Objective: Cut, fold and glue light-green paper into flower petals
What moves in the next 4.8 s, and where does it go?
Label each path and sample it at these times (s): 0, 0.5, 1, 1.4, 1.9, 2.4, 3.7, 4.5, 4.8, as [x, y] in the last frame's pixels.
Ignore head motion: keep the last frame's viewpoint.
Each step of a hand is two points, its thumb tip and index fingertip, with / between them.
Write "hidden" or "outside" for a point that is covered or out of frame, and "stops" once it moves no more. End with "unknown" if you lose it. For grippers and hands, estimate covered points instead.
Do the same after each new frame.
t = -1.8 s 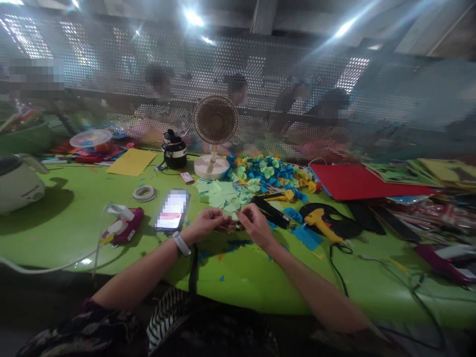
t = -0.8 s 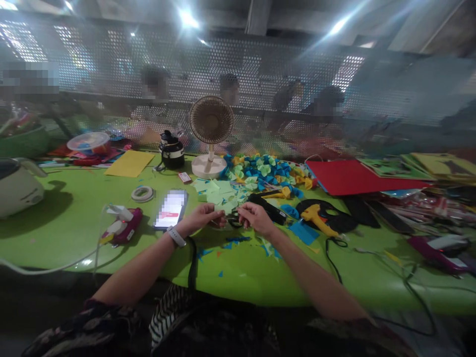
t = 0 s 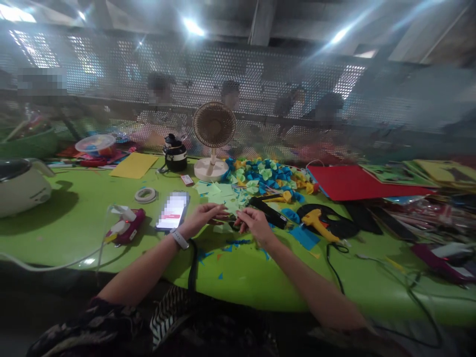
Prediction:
small light-green paper piece: [231, 214] [226, 216] [227, 220] [228, 213] [229, 218] [229, 220] [229, 220] [219, 219] [219, 217]
left hand: [223, 206]/[225, 210] [224, 211]/[220, 217] [229, 220]/[226, 220] [227, 218]/[228, 206] [229, 221]/[230, 207] [228, 222]/[230, 209] [229, 215]/[225, 224] [224, 206]/[220, 213] [225, 206]/[220, 212]
right hand: [235, 211]/[238, 220] [233, 223]/[229, 213] [231, 224]/[227, 222] [232, 220]/[232, 221] [231, 217]/[234, 220] [230, 219]/[233, 222] [230, 219]/[235, 226] [240, 227]/[240, 222] [246, 231]/[248, 227]

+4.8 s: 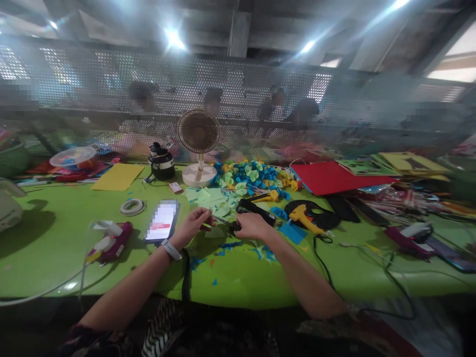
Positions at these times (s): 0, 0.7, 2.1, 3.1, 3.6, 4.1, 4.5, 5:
small light-green paper piece: [210, 222] [210, 216] [211, 218] [210, 217] [211, 217] [209, 217] [208, 216] [206, 211]
black-handled scissors: [229, 225] [222, 219] [222, 222] [221, 222] [222, 222] [221, 221] [221, 221] [226, 216]
left hand: [214, 210]/[211, 216] [206, 204]/[204, 210] [210, 208]/[207, 215] [208, 206]/[206, 212] [210, 208]/[208, 214] [207, 206]/[206, 211] [207, 206]/[205, 210] [203, 203]/[205, 208]
right hand: [238, 233]/[240, 229] [217, 229]/[228, 224] [216, 230]/[227, 227] [216, 228]/[228, 229] [217, 229]/[229, 228] [216, 228]/[229, 230] [216, 229]/[228, 230] [222, 221]/[231, 223]

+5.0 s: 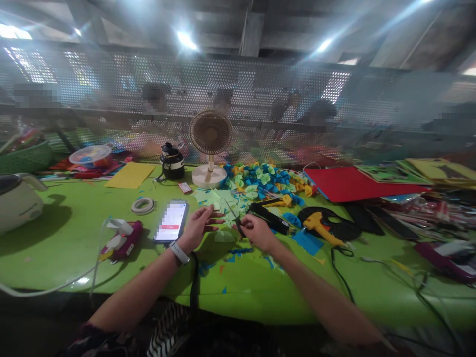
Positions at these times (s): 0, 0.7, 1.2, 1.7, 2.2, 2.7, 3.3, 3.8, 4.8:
small light-green paper piece: [216, 215] [222, 222] [234, 223] [223, 227] [223, 232] [228, 225] [230, 229] [227, 230] [227, 236]
black-handled scissors: [237, 221] [240, 211] [243, 213] [237, 219] [234, 221] stops
left hand: [214, 206]/[216, 212] [223, 220]/[223, 219] [233, 226]/[234, 225] [219, 218]/[221, 222] [222, 233]/[216, 235] [224, 223]/[220, 228] [229, 228]/[228, 233] [229, 232]/[222, 238] [224, 238]/[218, 238]
right hand: [233, 227]/[242, 229] [241, 218]/[247, 221] [243, 219]/[247, 222] [239, 226]/[243, 225] [235, 228]/[235, 222] [236, 219]/[239, 224] [232, 228]/[232, 222] [230, 225]/[232, 226] [230, 237]/[232, 237]

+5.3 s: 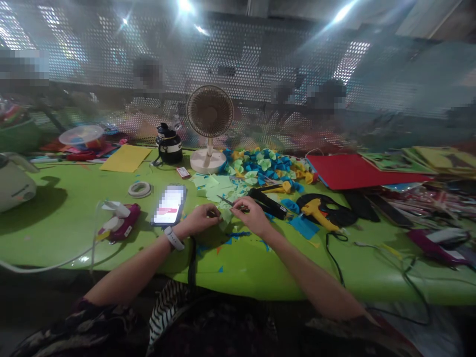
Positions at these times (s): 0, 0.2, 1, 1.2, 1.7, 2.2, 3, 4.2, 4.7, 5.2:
left hand: [222, 220]/[218, 219] [225, 217]/[217, 214] [226, 216]/[227, 203] [226, 217]/[228, 203] [227, 213]/[228, 205] [228, 216]/[227, 204] [228, 217]/[223, 220] [228, 216]/[222, 218] [227, 217]/[222, 217] [226, 214]/[222, 214]

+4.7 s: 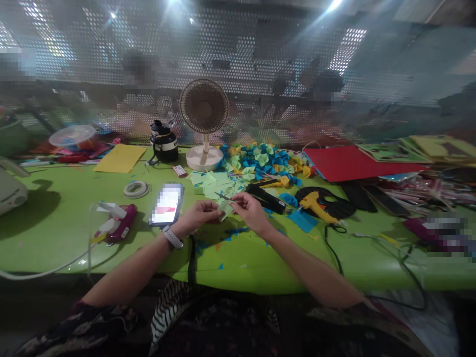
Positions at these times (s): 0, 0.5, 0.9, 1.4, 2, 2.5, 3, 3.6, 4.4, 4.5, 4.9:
small light-green paper piece: [225, 209] [224, 207] [214, 204] [212, 200] [216, 205] [219, 208] [225, 225] hidden hidden hidden hidden
black stapler: [267, 199] [267, 199] [267, 199] [267, 199] [258, 194] [242, 221] [244, 221] [239, 224] stops
left hand: [225, 214]/[220, 214] [224, 211]/[220, 211] [215, 200]/[209, 200] [212, 197]/[206, 198] [216, 206]/[212, 205] [218, 213]/[214, 214] [225, 230]/[223, 222] stops
right hand: [229, 205]/[232, 200] [229, 203]/[232, 200] [236, 238]/[230, 233] [235, 199]/[233, 197] [253, 200]/[254, 189] [242, 226]/[234, 218] [239, 229]/[234, 217] [212, 197]/[216, 194] [212, 201]/[217, 200] stops

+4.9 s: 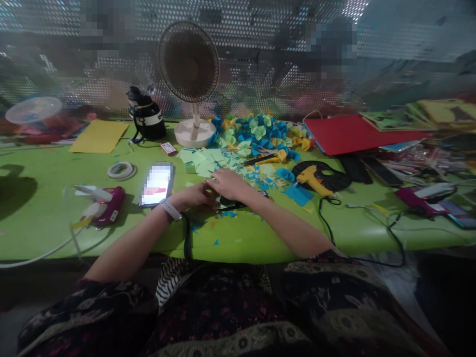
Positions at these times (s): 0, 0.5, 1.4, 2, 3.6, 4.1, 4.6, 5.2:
small light-green paper piece: hidden hidden hidden [215, 201] hidden [218, 199] [220, 195] [217, 183]
black stapler: [237, 202] [237, 203] [237, 203] [236, 202] [239, 201] [245, 197] [253, 170] [262, 166]
left hand: [220, 205]/[219, 196] [219, 205]/[218, 195] [219, 206]/[219, 197] [213, 199]/[213, 193] [225, 172]/[229, 165] [221, 203]/[221, 197] [218, 198]/[216, 194] [214, 181]/[213, 180]
right hand: [206, 180]/[213, 181] [207, 180]/[214, 183] [208, 181]/[214, 182] [212, 180]/[215, 183] [214, 174]/[214, 179] [228, 201]/[226, 191] [246, 173]/[242, 165] [223, 183]/[219, 180]

